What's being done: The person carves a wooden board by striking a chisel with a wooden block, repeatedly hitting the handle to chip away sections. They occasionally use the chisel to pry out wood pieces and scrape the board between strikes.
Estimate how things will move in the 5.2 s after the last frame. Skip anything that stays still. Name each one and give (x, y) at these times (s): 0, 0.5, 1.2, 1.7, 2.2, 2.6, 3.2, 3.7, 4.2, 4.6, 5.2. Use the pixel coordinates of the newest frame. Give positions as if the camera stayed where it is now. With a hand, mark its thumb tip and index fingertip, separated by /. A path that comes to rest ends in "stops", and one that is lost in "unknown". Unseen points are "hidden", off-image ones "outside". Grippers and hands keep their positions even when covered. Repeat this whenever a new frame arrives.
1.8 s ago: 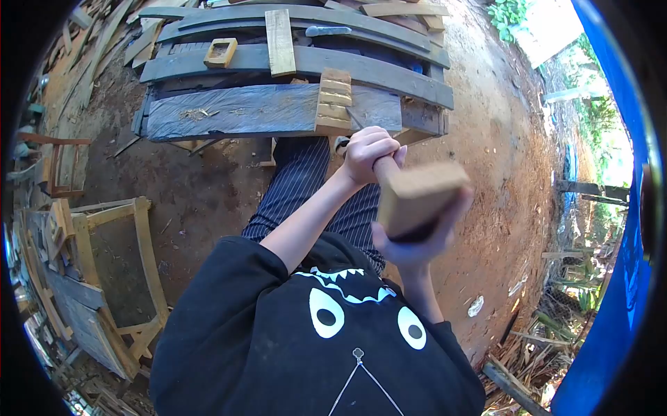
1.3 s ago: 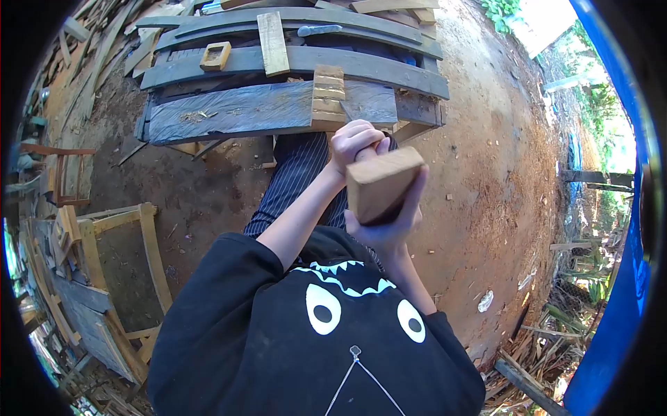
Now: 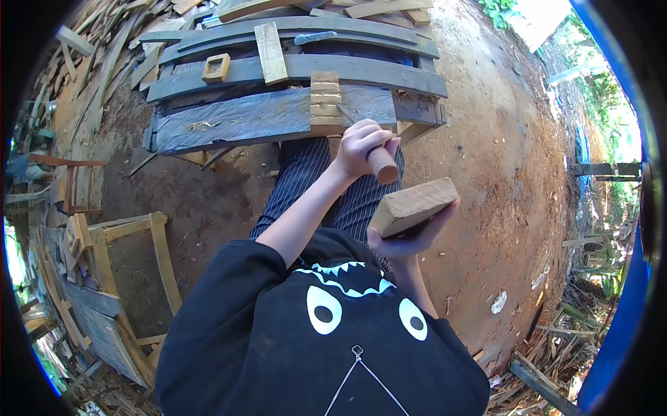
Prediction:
chisel with round wooden handle: (377, 158) (399, 139) (366, 140) (352, 138) (348, 133) (356, 114) (357, 90) (354, 95) (364, 97) (314, 108) (359, 95)
plain wooden mallet block: (414, 207) (446, 196) (416, 174) (414, 164) (404, 165) (434, 167) (409, 82) (367, 92) (415, 100) (351, 103) (401, 119)
left hand: (396, 139)/(391, 139) (416, 124)/(408, 122) (381, 117)/(373, 120) (366, 111)/(361, 115) (360, 104)/(356, 109) (364, 88)/(359, 94) (370, 77)/(363, 73) (374, 85)/(366, 82) (372, 87)/(367, 86) (376, 88)/(369, 84) (371, 86)/(365, 80)
right hand: (366, 229)/(454, 204) (411, 209)/(490, 190) (383, 192)/(462, 159) (378, 183)/(456, 151) (370, 186)/(450, 149) (370, 198)/(457, 133) (359, 114)/(471, 39) (352, 119)/(421, 39) (353, 120)/(439, 51) (342, 131)/(392, 51) (331, 149)/(503, 73)

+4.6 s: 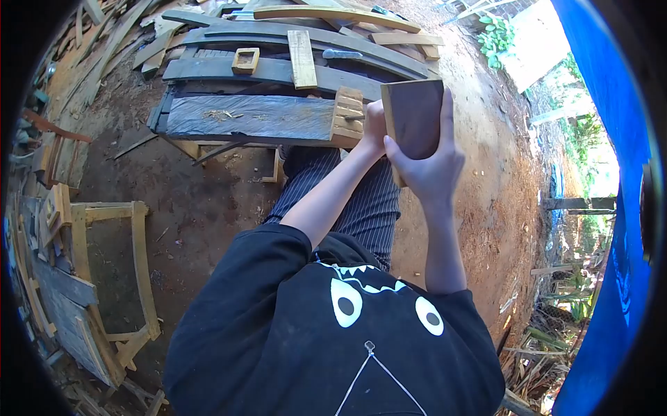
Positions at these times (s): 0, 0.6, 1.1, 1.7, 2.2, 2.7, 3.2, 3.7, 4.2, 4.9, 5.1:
chisel with round wooden handle: (357, 120) (401, 117) (418, 111) (406, 111) (403, 97) (398, 106) (392, 112) (397, 119) (354, 120) (392, 134) (394, 138)
plain wooden mallet block: (413, 123) (479, 143) (475, 154) (470, 149) (466, 101) (443, 99) (414, 115) (460, 128) (415, 134) (416, 147) (454, 167)
left hand: (415, 114)/(408, 109) (412, 111)/(409, 106) (427, 110)/(425, 101) (417, 106)/(415, 101) (415, 96)/(411, 90) (413, 102)/(409, 95) (409, 109)/(403, 98) (411, 115)/(407, 106) (407, 120)/(404, 108) (409, 125)/(407, 117) (407, 126)/(405, 117)
right hand: (399, 143)/(453, 92) (435, 152)/(533, 128) (447, 165)/(523, 145) (442, 160)/(517, 139) (423, 106)/(486, 74) (414, 114)/(480, 70) (389, 134)/(450, 89) (425, 141)/(503, 111) (390, 154)/(453, 109) (387, 169)/(450, 133) (407, 180)/(477, 151)

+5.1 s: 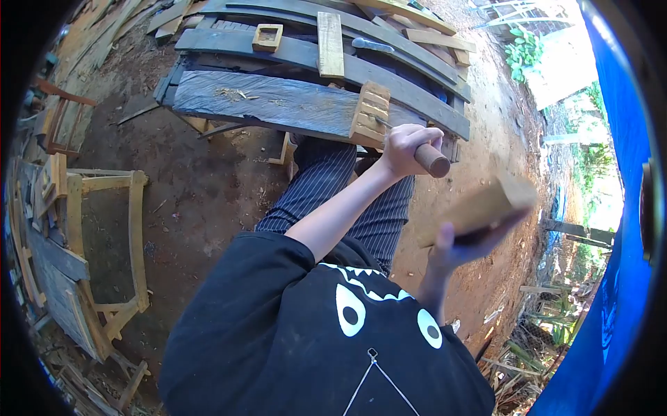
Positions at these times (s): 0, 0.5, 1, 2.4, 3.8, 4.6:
chisel with round wooden handle: (424, 155) (420, 149) (432, 149) (431, 142) (452, 125) (445, 133)
plain wooden mallet block: (486, 208) (451, 171) (490, 195) (465, 159) (495, 207) (512, 202)
left hand: (440, 145)/(440, 135) (440, 147)/(440, 134) (444, 138)/(447, 132) (450, 144)/(447, 129) (463, 121)/(467, 114) (458, 129)/(462, 120)
right hand: (437, 213)/(510, 193) (424, 187)/(504, 157) (460, 204)/(533, 186) (441, 173)/(497, 149) (489, 213)/(526, 188) (501, 201)/(551, 182)

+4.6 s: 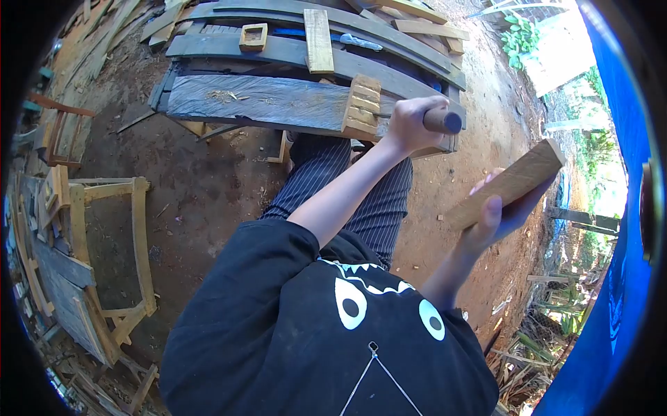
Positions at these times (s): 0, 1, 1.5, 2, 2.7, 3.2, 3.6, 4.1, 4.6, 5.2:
chisel with round wooden handle: (434, 120) (431, 143) (433, 148) (382, 118) (430, 141) (425, 157) (400, 187) (314, 101) (272, 119) (276, 106)
plain wooden mallet block: (505, 187) (466, 162) (504, 199) (450, 164) (467, 167) (472, 181) (468, 190) (444, 179) (376, 150) (379, 104)
grooved wooden board: (362, 106) (362, 106) (362, 106) (362, 106) (362, 106) (362, 106) (362, 106) (362, 106) (349, 108) (342, 103)
left hand: (447, 115)/(450, 105) (445, 142)/(447, 126) (445, 140)/(449, 129) (442, 144)/(444, 126) (445, 143)/(448, 126) (440, 150)/(444, 136) (418, 172)/(421, 169) (340, 76)/(345, 70) (292, 90)/(296, 87) (294, 78)/(297, 76)
right hand: (491, 186)/(547, 164) (429, 177)/(500, 153) (469, 206)/(543, 196) (417, 178)/(492, 156) (431, 183)/(513, 162) (436, 195)/(515, 173) (435, 204)/(500, 181) (449, 179)/(440, 161) (385, 144)/(372, 120) (377, 106)/(379, 90)

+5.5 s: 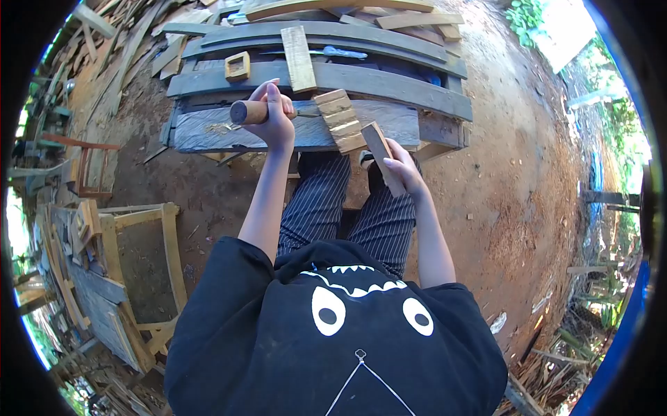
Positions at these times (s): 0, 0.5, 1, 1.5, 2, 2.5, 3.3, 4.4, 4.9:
chisel with round wooden handle: (258, 111) (277, 98) (300, 91) (307, 81) (297, 80) (301, 81) (331, 94) (337, 113) (336, 106)
plain wooden mallet block: (382, 158) (381, 163) (399, 173) (398, 178) (396, 180) (394, 181) (408, 114) (319, 143) (349, 156)
left hand: (272, 84)/(277, 81) (301, 71)/(306, 69) (325, 70)/(328, 68) (332, 63)/(336, 63) (318, 59)/(321, 59) (321, 62)/(323, 62) (346, 86)/(344, 73) (352, 102)/(339, 90) (346, 93)/(336, 80)
right hand: (384, 162)/(377, 140) (384, 161)/(373, 142) (402, 172)/(391, 156) (401, 178)/(393, 161) (398, 180)/(393, 162) (395, 181)/(392, 162) (382, 159)/(462, 43) (297, 179)/(365, 72) (310, 189)/(425, 78)

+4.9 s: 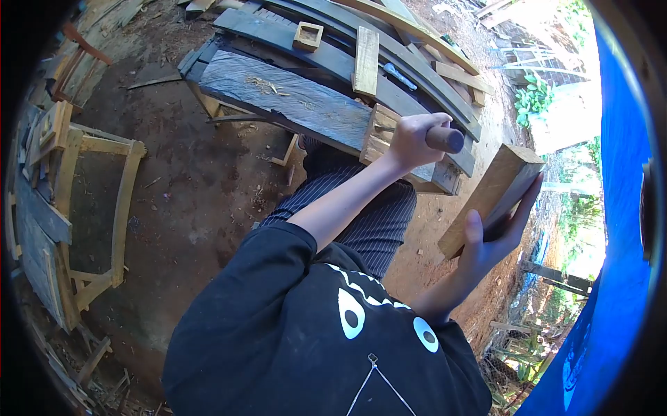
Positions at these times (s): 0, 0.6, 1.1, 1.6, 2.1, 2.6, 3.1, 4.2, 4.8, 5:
chisel with round wooden handle: (436, 137) (437, 137) (436, 143) (439, 146) (432, 148) (438, 156) (437, 165) (434, 150) (449, 142) (446, 137)
plain wooden mallet block: (493, 198) (490, 203) (493, 205) (505, 208) (462, 174) (513, 231) (478, 190) (489, 204) (478, 207) (479, 207)
left hand: (447, 133)/(450, 120) (449, 131)/(452, 119) (451, 136)/(454, 124) (450, 139)/(452, 125) (446, 143)/(450, 131) (448, 147)/(454, 135) (450, 159)/(453, 143) (448, 138)/(453, 128) (459, 141)/(465, 125) (455, 136)/(462, 121)
right hand: (471, 209)/(541, 179) (472, 216)/(533, 181) (478, 217)/(533, 184) (492, 219)/(548, 183) (435, 189)/(500, 157) (473, 208)/(535, 189) (454, 203)/(519, 182) (451, 202)/(504, 185) (470, 211)/(513, 202) (469, 211)/(513, 202)

